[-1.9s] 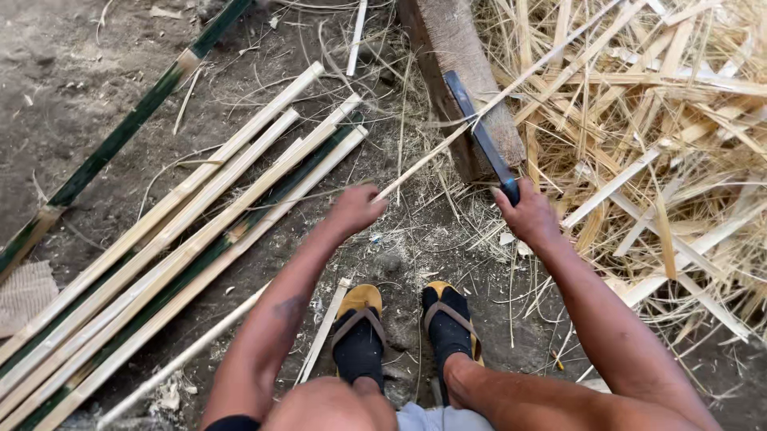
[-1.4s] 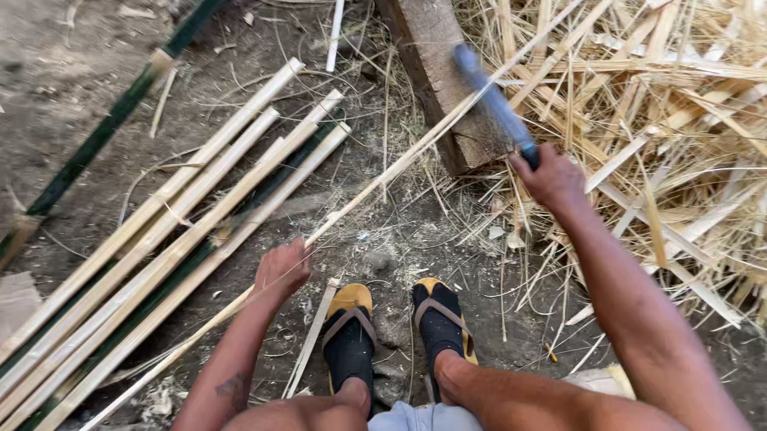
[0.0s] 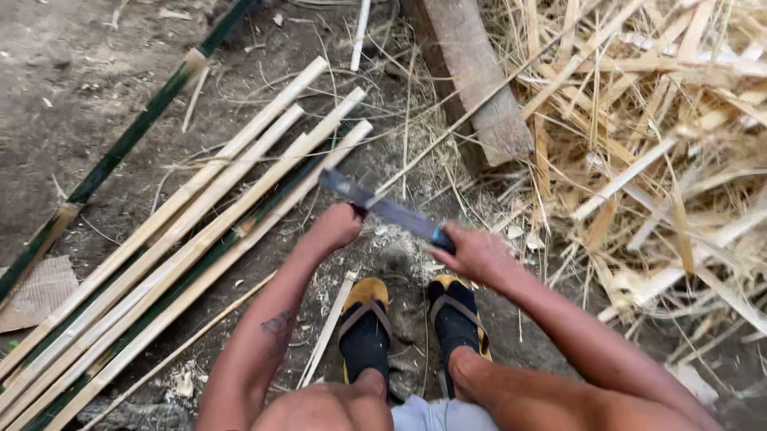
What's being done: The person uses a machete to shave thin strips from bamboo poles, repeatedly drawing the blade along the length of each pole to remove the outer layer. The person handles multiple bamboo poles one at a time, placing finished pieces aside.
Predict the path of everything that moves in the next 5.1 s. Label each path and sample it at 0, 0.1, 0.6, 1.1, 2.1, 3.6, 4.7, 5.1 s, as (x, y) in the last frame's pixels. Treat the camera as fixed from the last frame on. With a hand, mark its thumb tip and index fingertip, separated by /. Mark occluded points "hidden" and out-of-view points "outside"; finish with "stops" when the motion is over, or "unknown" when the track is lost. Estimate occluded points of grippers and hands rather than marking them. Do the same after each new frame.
machete with dark and blue handle: (398, 215) (418, 172) (483, 119) (542, 103) (522, 92) (428, 178) (448, 170) (551, 92)
long thin bamboo strip: (366, 204) (358, 200) (325, 220) (332, 222) (334, 212) (341, 212) (356, 208) (330, 212)
left hand: (360, 210)/(355, 216) (359, 210)/(352, 217) (302, 247)/(296, 257) (288, 260)/(283, 262) (314, 233)/(314, 245) (333, 224)/(329, 229) (345, 213)/(337, 229) (314, 228)/(300, 244)
right hand: (435, 236)/(455, 220) (441, 229)/(463, 216) (498, 173)/(520, 172) (552, 151)/(576, 154) (532, 153)/(554, 157) (469, 218)/(489, 215) (477, 212)/(492, 207) (559, 146)/(580, 154)

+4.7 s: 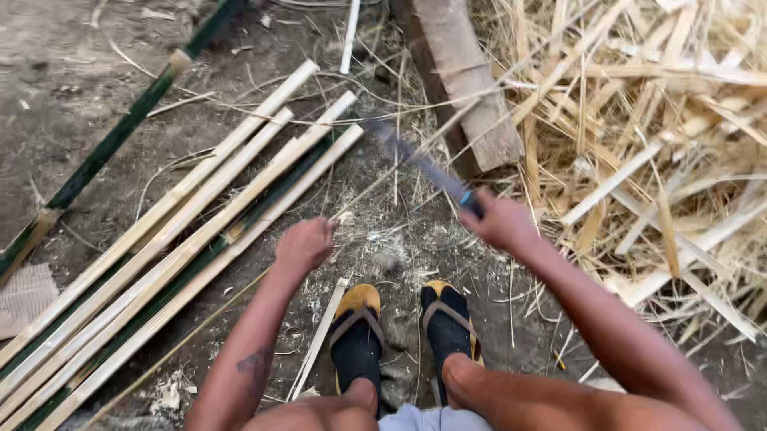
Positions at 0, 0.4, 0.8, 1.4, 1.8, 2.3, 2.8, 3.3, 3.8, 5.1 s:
machete with dark and blue handle: (431, 171) (530, 93) (430, 182) (490, 105) (523, 105) (458, 146) (383, 208) (407, 176) (422, 185) (450, 155)
long thin bamboo strip: (342, 212) (316, 217) (379, 185) (335, 207) (326, 219) (335, 217) (341, 201) (345, 199) (334, 217) (322, 214)
left hand: (331, 217)/(323, 233) (299, 233)/(286, 249) (381, 189)/(374, 203) (318, 229)/(304, 250) (293, 247)/(282, 267) (321, 233)/(308, 246) (341, 207)/(329, 222) (349, 204)/(342, 219) (320, 224)/(312, 232) (322, 217)/(306, 232)
right hand: (461, 213)/(476, 207) (540, 145)/(560, 153) (458, 226)/(477, 225) (496, 167)/(515, 168) (528, 152)/(547, 163) (484, 191)/(506, 189) (422, 249)/(441, 232) (431, 235)/(457, 227) (462, 221)/(482, 213) (473, 200)/(485, 197)

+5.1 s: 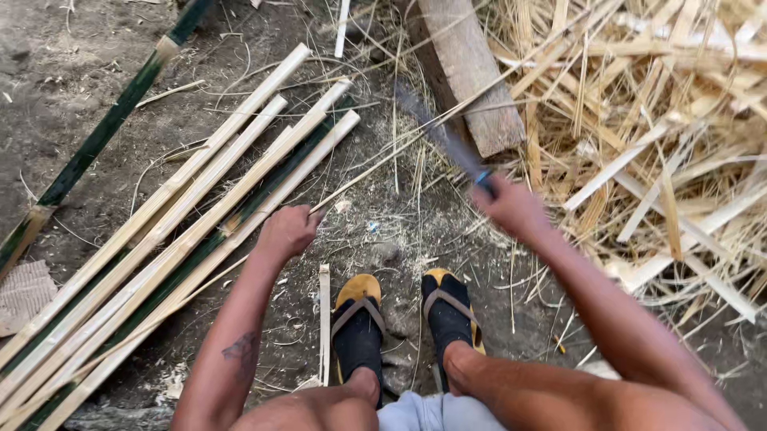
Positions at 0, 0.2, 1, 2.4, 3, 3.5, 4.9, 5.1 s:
machete with dark and blue handle: (451, 144) (422, 168) (471, 141) (430, 179) (408, 197) (505, 115) (402, 204) (509, 113)
long thin bamboo strip: (321, 205) (308, 202) (328, 203) (362, 193) (338, 203) (340, 203) (354, 199) (321, 217)
left hand: (321, 208)/(305, 223) (305, 211)/(292, 225) (323, 219)/(319, 231) (368, 194)/(355, 204) (327, 218)/(321, 225) (337, 206)/(327, 220) (344, 204)/(346, 204) (302, 233)/(296, 237)
right hand: (474, 190)/(486, 186) (460, 212)/(475, 204) (489, 195)/(506, 190) (456, 227)/(474, 223) (454, 227)/(475, 219) (515, 176)/(537, 180) (445, 228)/(465, 222) (511, 168)/(531, 171)

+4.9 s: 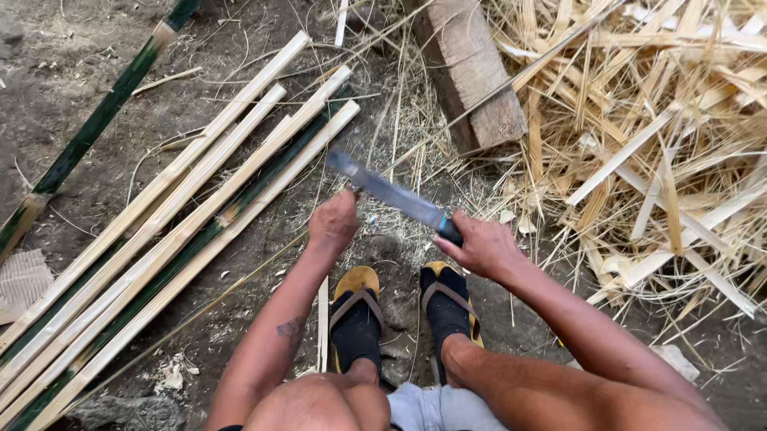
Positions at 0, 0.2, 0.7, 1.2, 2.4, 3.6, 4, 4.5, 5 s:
machete with dark and blue handle: (401, 200) (511, 109) (439, 171) (422, 181) (423, 200) (449, 167) (488, 125) (488, 139) (615, 104)
long thin bamboo strip: (354, 195) (320, 213) (379, 178) (340, 199) (364, 195) (349, 205) (332, 216) (358, 201) (293, 188)
left hand: (344, 199)/(346, 200) (302, 228)/(296, 233) (385, 185)/(384, 185) (333, 214)/(323, 219) (370, 197)/(359, 203) (359, 203)/(350, 211) (339, 212)/(332, 221) (349, 210)/(345, 215) (322, 173)/(314, 178)
right hand: (444, 225)/(466, 219) (512, 164)/(533, 167) (472, 218)/(490, 215) (473, 217)/(492, 210) (465, 238)/(484, 227) (474, 213)/(494, 210) (509, 174)/(530, 175) (513, 195)/(529, 198) (568, 173)/(579, 172)

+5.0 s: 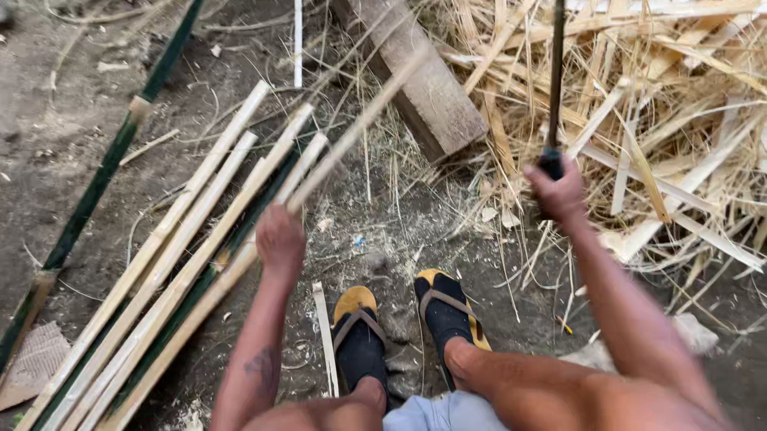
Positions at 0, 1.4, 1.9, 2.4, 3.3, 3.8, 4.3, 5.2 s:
machete with dark and blue handle: (555, 102) (493, 241) (493, 241) (493, 241) (493, 241) (493, 241) (493, 241) (478, 191)
long thin bamboo strip: (270, 230) (261, 282) (288, 331) (254, 289) (530, 107) outside (234, 223) (274, 161)
left hand: (295, 211)/(288, 217) (242, 302)/(247, 299) (261, 374)/(243, 361) (303, 262)/(306, 272) (524, 136)/(586, 116) outside (234, 231)/(231, 233) (338, 142)/(331, 106)
right hand: (526, 172)/(538, 170) (401, 278)/(391, 249) (388, 178)/(394, 170) (441, 200)/(462, 170) unknown

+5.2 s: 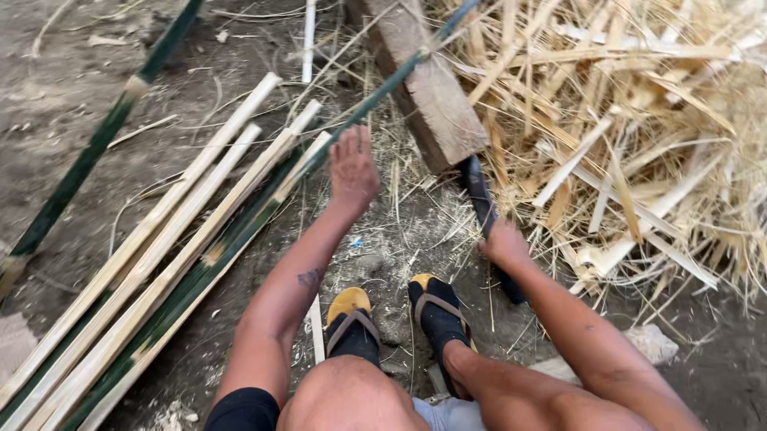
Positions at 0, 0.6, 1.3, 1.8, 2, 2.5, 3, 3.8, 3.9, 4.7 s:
machete with dark and blue handle: (487, 218) (533, 232) (419, 225) (458, 171) (408, 215) (423, 211) (493, 137) (411, 227) (464, 166) (457, 177)
long thin bamboo strip: (300, 171) (349, 211) (350, 240) (348, 239) (345, 239) (352, 240) (318, 249) (339, 240) (329, 245) (329, 242)
left hand: (362, 160)/(360, 126) (372, 197)/(371, 201) (365, 235)/(355, 238) (363, 236)/(351, 238) (356, 236)/(345, 243) (381, 227)/(365, 230) (325, 254)/(314, 262) (352, 243)/(341, 249) (340, 249)/(329, 255) (330, 250)/(321, 257)
right hand: (475, 241)/(500, 224) (506, 265)/(518, 262) (462, 244)/(478, 238) (462, 218)/(480, 221) (461, 239)/(471, 226) (469, 230)/(477, 225) (509, 189)/(525, 189) (455, 259)/(468, 248) (488, 213)/(498, 223) (483, 223)/(496, 221)

